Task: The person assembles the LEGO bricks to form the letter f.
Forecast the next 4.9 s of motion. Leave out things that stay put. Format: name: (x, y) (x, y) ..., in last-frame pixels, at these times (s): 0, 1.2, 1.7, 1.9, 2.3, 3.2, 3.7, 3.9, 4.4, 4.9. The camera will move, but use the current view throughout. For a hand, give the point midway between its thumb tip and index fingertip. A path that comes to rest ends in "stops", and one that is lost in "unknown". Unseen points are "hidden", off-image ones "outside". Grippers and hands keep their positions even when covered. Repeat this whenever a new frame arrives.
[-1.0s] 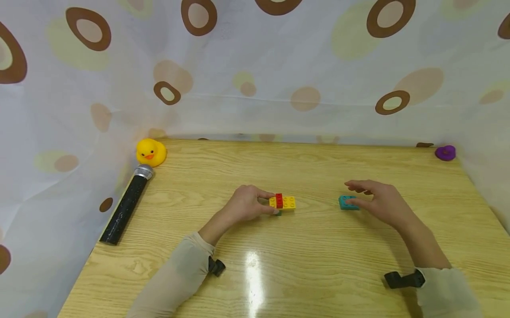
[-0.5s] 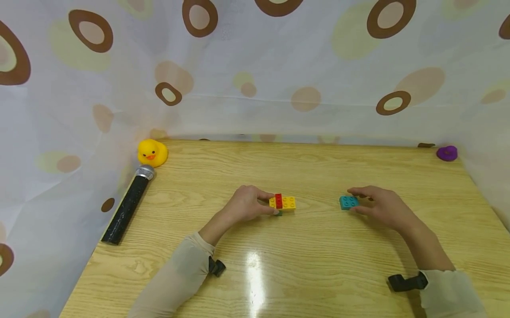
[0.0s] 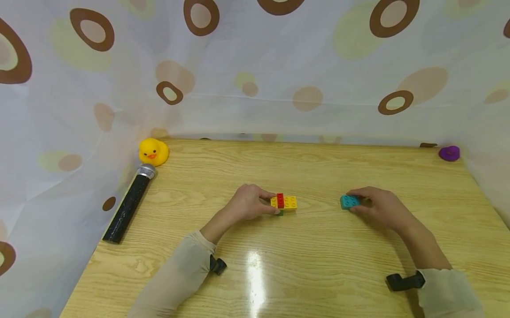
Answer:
teal LEGO brick: (350, 201) (305, 186) (295, 191) (293, 193) (290, 195) stops
right hand: (351, 199) (308, 186) (298, 192) (296, 193) (292, 196) stops

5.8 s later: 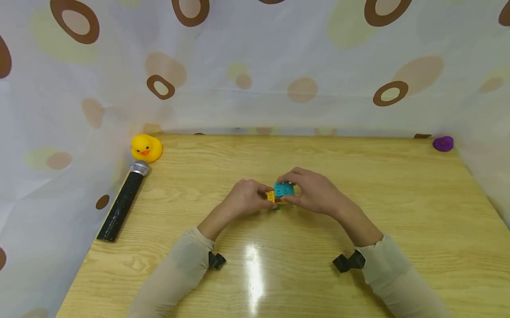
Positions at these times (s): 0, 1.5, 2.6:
teal LEGO brick: (284, 190) (289, 176) (290, 179)
yellow, red and green LEGO assembly: (277, 200) (284, 191) (287, 193)
left hand: (280, 196) (285, 186) (286, 191)
right hand: (285, 191) (295, 172) (299, 176)

